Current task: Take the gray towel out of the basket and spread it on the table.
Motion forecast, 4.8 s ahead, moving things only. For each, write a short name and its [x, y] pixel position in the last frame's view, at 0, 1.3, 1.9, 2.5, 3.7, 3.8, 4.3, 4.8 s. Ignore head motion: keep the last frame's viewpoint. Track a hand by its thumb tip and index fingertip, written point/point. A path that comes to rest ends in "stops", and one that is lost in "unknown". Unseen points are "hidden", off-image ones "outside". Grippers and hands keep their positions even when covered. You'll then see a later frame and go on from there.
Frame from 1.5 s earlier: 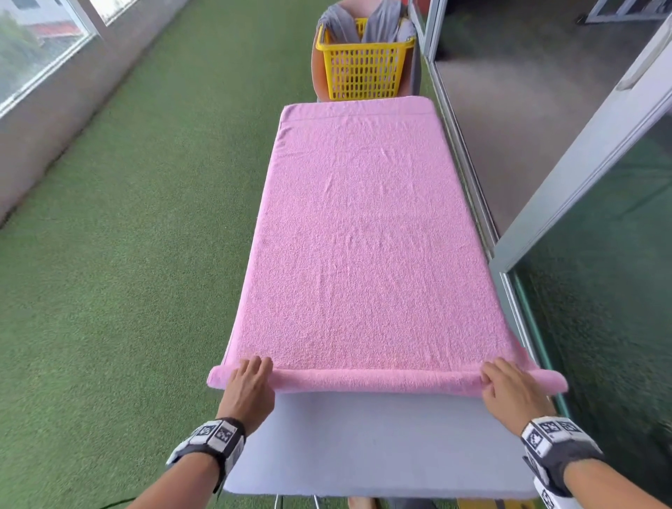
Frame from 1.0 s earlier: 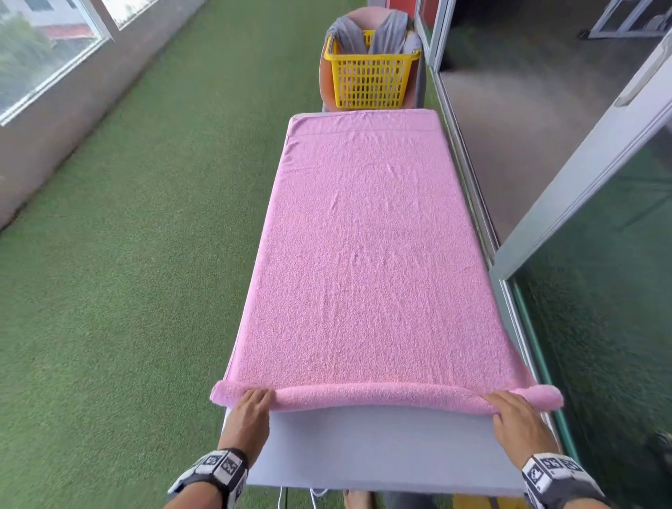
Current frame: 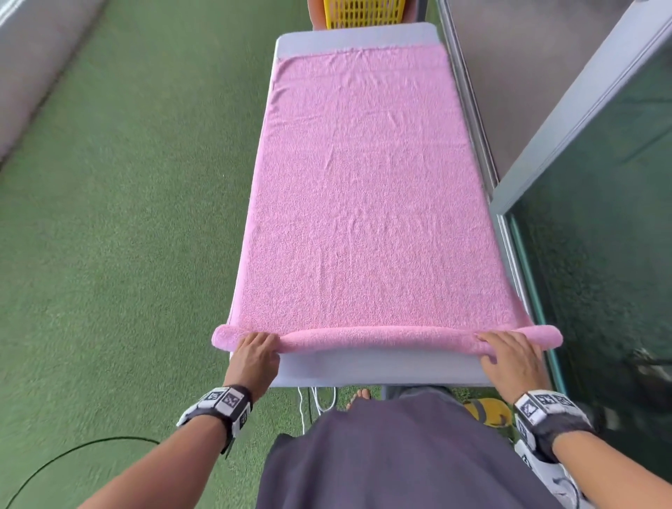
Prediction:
light pink towel: [370, 205] [374, 223] [374, 236] [372, 233] [373, 239] [374, 232] [374, 232] [365, 245]
left hand: [268, 351]/[276, 353] [287, 382]/[284, 349] [284, 349]/[288, 344] [285, 339]/[286, 315] [296, 323]/[300, 318] [288, 310]/[297, 287] [301, 309]/[308, 283] [249, 345]/[271, 325]
right hand: [487, 364]/[478, 343] [479, 391]/[477, 353] [481, 364]/[475, 350] [484, 338]/[478, 317] [496, 345]/[484, 324] [498, 320]/[489, 298] [492, 319]/[494, 289] [452, 336]/[438, 306]

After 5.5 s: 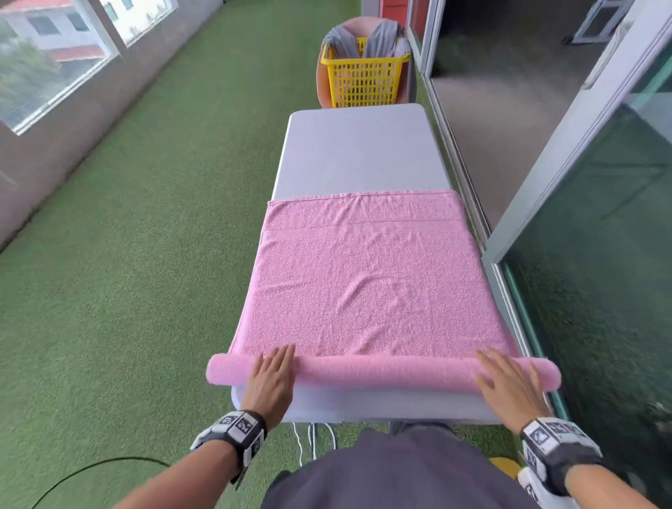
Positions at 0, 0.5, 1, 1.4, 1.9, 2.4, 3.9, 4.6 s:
light pink towel: [373, 299] [371, 303] [371, 306] [372, 304] [372, 312] [375, 317] [379, 339] [383, 339]
left hand: [287, 370]/[290, 346] [293, 378]/[285, 355] [298, 380]/[289, 348] [296, 367]/[284, 337] [299, 397]/[288, 362] [303, 366]/[294, 338] [300, 390]/[301, 363] [294, 358]/[304, 350]
right hand: [475, 375]/[472, 350] [471, 375]/[474, 343] [466, 382]/[467, 349] [463, 358]/[464, 331] [451, 364]/[452, 336] [452, 371]/[452, 338] [466, 391]/[459, 346] [462, 349]/[447, 331]

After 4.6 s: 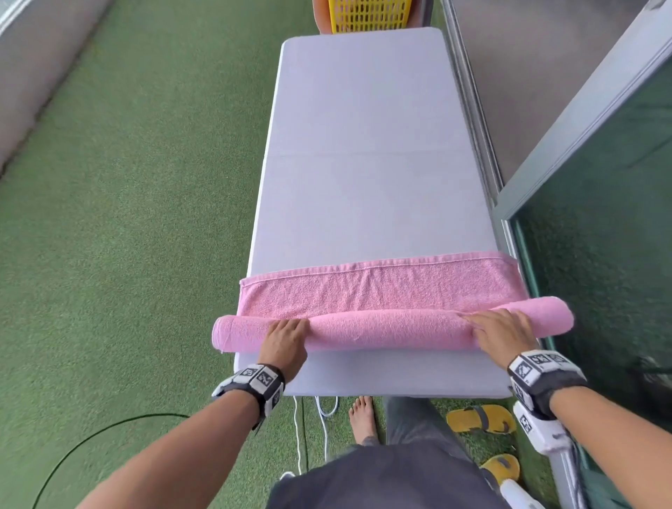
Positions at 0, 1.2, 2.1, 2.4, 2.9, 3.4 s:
light pink towel: [391, 317] [389, 289] [375, 253] [387, 316] [398, 325] [383, 325]
left hand: [297, 337]/[307, 328] [316, 319]/[306, 286] [314, 301]/[300, 292] [372, 334]/[357, 338] [424, 391]/[395, 357] [241, 489]/[242, 485]
right hand: [475, 328]/[459, 309] [460, 310]/[461, 269] [432, 311]/[452, 289] [412, 329]/[429, 315] [385, 339]/[437, 296] [361, 362]/[400, 301]

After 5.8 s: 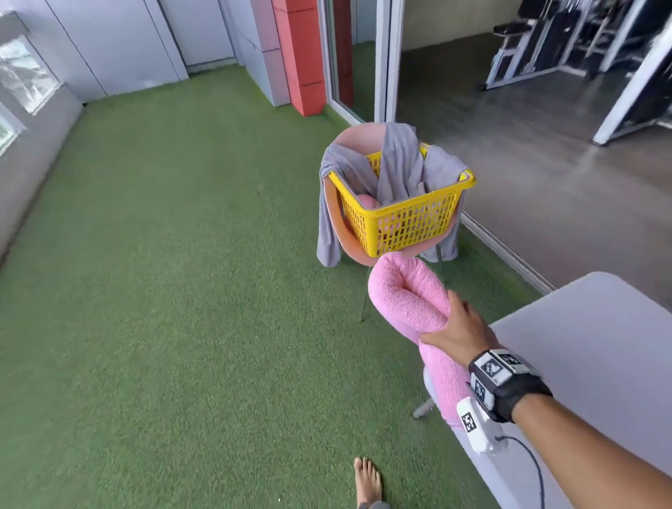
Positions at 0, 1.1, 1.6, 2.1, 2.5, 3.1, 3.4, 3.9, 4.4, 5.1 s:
light pink towel: [425, 320] [425, 147] [410, 157] [397, 166] [387, 173] stops
gray towel: [344, 173] [344, 173] [344, 173] [344, 173] [348, 170] [343, 165] [321, 120] [247, 30] [241, 60] [247, 87]
right hand: [419, 336]/[450, 290] [422, 162]/[440, 151] unknown

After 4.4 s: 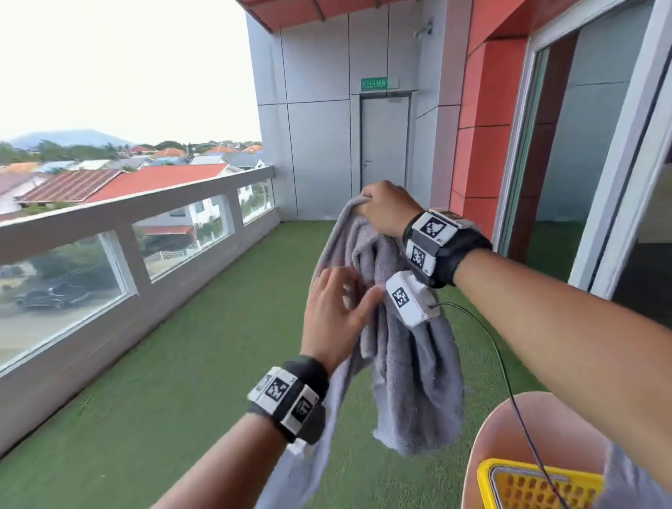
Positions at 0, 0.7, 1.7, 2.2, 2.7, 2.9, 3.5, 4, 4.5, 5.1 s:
gray towel: [386, 331] [382, 366] [310, 318] [341, 474] [356, 455] [359, 465] [355, 440] [353, 429] [357, 448] [363, 452]
left hand: [380, 287]/[363, 287] [325, 239]/[331, 250] [270, 159]/[282, 161] [337, 379]/[330, 372] [338, 329]/[337, 338] [361, 333]/[356, 330] [335, 286]/[341, 290] [345, 321]/[352, 333] [345, 338]/[346, 359] [341, 330]/[340, 347]
right hand: [363, 207]/[366, 218] [366, 250]/[366, 233] [324, 340]/[340, 357] [309, 326]/[330, 340] [341, 307]/[352, 312] [347, 299]/[358, 300] [339, 313]/[344, 315] [364, 287]/[363, 295] [358, 335]/[353, 344] [346, 348]/[347, 361]

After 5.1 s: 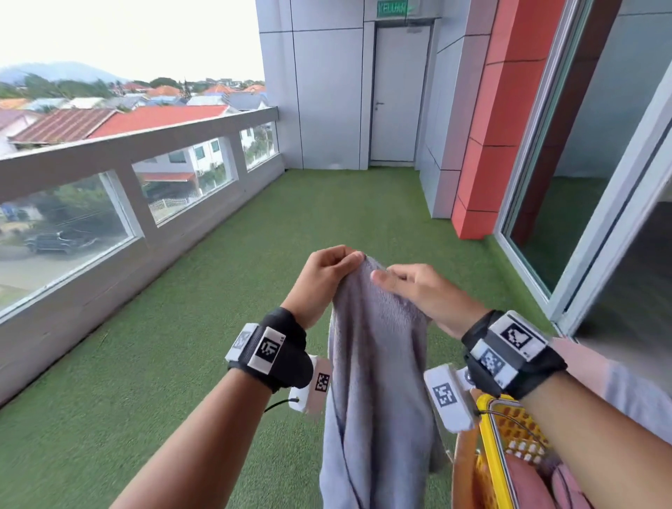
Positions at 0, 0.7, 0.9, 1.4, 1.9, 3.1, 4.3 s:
gray towel: [378, 378] [376, 371] [378, 363] [392, 368] [457, 366] [484, 358] [467, 349]
left hand: [366, 258]/[363, 276] [372, 245]/[366, 270] [371, 259]/[373, 276] [392, 262]/[389, 274] [419, 277]/[425, 273] [432, 241]/[438, 242] [442, 231]/[434, 246]
right hand: [371, 275]/[370, 289] [374, 267]/[369, 281] [400, 226]/[396, 245] [400, 258]/[402, 274] [441, 253]/[436, 261] [481, 243]/[477, 252] [488, 229]/[475, 240]

